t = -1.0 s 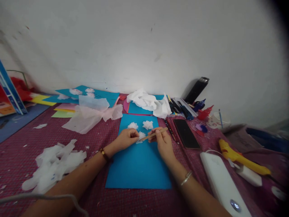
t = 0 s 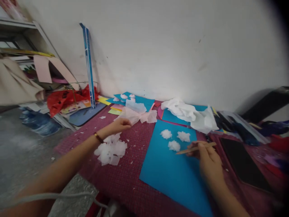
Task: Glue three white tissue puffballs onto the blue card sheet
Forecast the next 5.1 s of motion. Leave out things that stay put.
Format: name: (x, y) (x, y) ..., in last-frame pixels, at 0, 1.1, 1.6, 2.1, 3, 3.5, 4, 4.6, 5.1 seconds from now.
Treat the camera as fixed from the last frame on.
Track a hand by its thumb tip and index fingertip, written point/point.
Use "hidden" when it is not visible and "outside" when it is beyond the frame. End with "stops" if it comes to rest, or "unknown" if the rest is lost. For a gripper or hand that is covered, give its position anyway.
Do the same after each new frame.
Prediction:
wooden craft stick: (196, 148) (199, 149) (199, 147) (196, 145) (195, 147) (191, 149) (198, 149) (194, 150) (203, 148)
small white tissue piece: hidden (149, 132) (171, 141) (173, 146) (176, 146) (175, 145) hidden hidden hidden
small white tissue piece: hidden hidden hidden hidden hidden hidden hidden (116, 137) (168, 156)
left hand: (131, 129)/(131, 130) (151, 134)/(149, 131) (175, 141)/(169, 139) (173, 147)/(172, 142) (173, 148)/(178, 146) (169, 142)/(170, 140) (139, 129)/(139, 129) (120, 134)/(117, 136) (168, 153)/(165, 156)
right hand: (199, 143)/(193, 144) (204, 142)/(197, 143) (205, 140)/(198, 142) (201, 141)/(195, 142) (200, 142)/(194, 144) (190, 147)/(183, 146) (198, 142)/(195, 143) (195, 143)/(193, 144) (206, 141)/(200, 142)

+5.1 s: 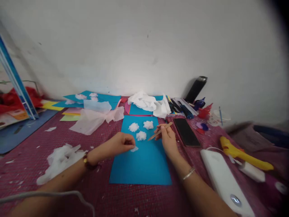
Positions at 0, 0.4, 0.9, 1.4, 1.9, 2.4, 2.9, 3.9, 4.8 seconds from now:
wooden craft stick: (160, 131) (162, 130) (155, 132) (160, 131) (156, 135) (156, 135) (154, 134) (155, 131) (155, 132)
small white tissue piece: (134, 149) (143, 138) hidden hidden hidden hidden hidden hidden hidden
small white tissue piece: hidden hidden hidden hidden hidden (73, 152) (130, 134) (141, 141) (141, 137)
left hand: (133, 146)/(132, 150) (139, 139)/(139, 141) (137, 130)/(136, 131) (120, 128)/(119, 128) (78, 144)/(77, 144) (78, 146)/(76, 147) (131, 133)/(129, 135) (140, 141)/(141, 142) (139, 136)/(138, 136)
right hand: (161, 125)/(158, 127) (163, 124)/(159, 127) (153, 130)/(149, 132) (161, 125)/(157, 127) (155, 128)/(153, 131) (155, 128)/(153, 130) (155, 127)/(153, 130) (157, 125)/(155, 128) (156, 127)/(154, 129)

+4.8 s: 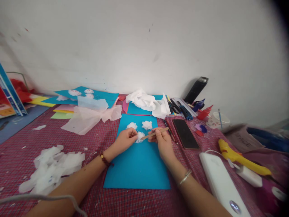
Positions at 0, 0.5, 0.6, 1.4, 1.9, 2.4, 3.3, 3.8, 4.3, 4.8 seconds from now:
small white tissue piece: hidden hidden hidden hidden hidden hidden hidden (52, 153) (48, 152) (111, 128)
left hand: (138, 137)/(137, 137) (137, 137)/(136, 137) (137, 137)/(136, 137) (137, 137)/(137, 138) (137, 138)/(137, 139) (137, 138)/(137, 138) (101, 124)/(101, 122) (49, 156)/(53, 154) (48, 149)/(45, 157) (113, 130)/(111, 129)
right hand: (156, 129)/(153, 131) (156, 129)/(153, 132) (157, 129)/(153, 131) (149, 137)/(143, 138) (155, 133)/(149, 134) (153, 131)/(148, 135) (152, 133)/(149, 135) (151, 133)/(150, 135) (151, 133)/(150, 135) (155, 131)/(151, 134)

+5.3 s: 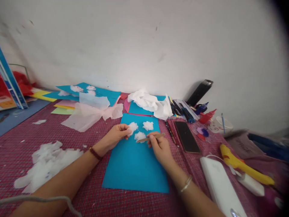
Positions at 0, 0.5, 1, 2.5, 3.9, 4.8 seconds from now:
wooden craft stick: (151, 138) (153, 137) (155, 135) (150, 141) (161, 134) (163, 133)
small white tissue piece: (131, 131) (137, 140) (141, 151) (140, 136) hidden hidden
left hand: (133, 132)/(130, 133) (137, 142)/(136, 144) (139, 150)/(139, 152) (138, 136)/(137, 137) (127, 120)/(128, 131) (141, 139)/(146, 132)
right hand: (151, 135)/(147, 139) (153, 134)/(150, 137) (156, 132)/(152, 135) (148, 140)/(144, 143) (160, 131)/(155, 131) (164, 130)/(159, 131)

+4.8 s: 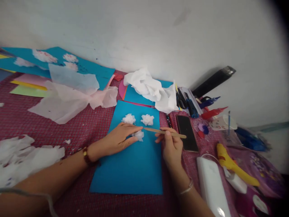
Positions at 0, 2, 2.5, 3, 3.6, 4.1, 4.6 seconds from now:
wooden craft stick: (165, 133) (171, 124) (82, 174) (88, 166) stops
right hand: (167, 131)/(160, 130) (168, 128)/(164, 122) (74, 184)/(67, 170) outside outside outside outside

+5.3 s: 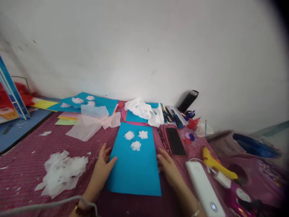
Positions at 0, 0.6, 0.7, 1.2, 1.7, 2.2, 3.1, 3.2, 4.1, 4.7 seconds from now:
blue card sheet with white puffballs: (135, 157) (137, 147) (138, 153) (135, 157) stops
left hand: (115, 154)/(106, 144) (125, 148)/(127, 141) (125, 149)/(128, 143) (124, 149)/(126, 145) (136, 162)/(142, 160) (147, 160)/(151, 161) (146, 162)/(150, 173) (150, 169)/(152, 171) (142, 160)/(133, 168) (144, 164)/(131, 168)
right hand: (158, 155)/(156, 149) (158, 147)/(155, 142) (157, 148)/(154, 146) (167, 142)/(166, 154) (180, 163)/(152, 162) (147, 157)/(139, 149) (137, 175)/(134, 156) (139, 166)/(135, 156) (141, 161)/(140, 161) (138, 167)/(134, 168)

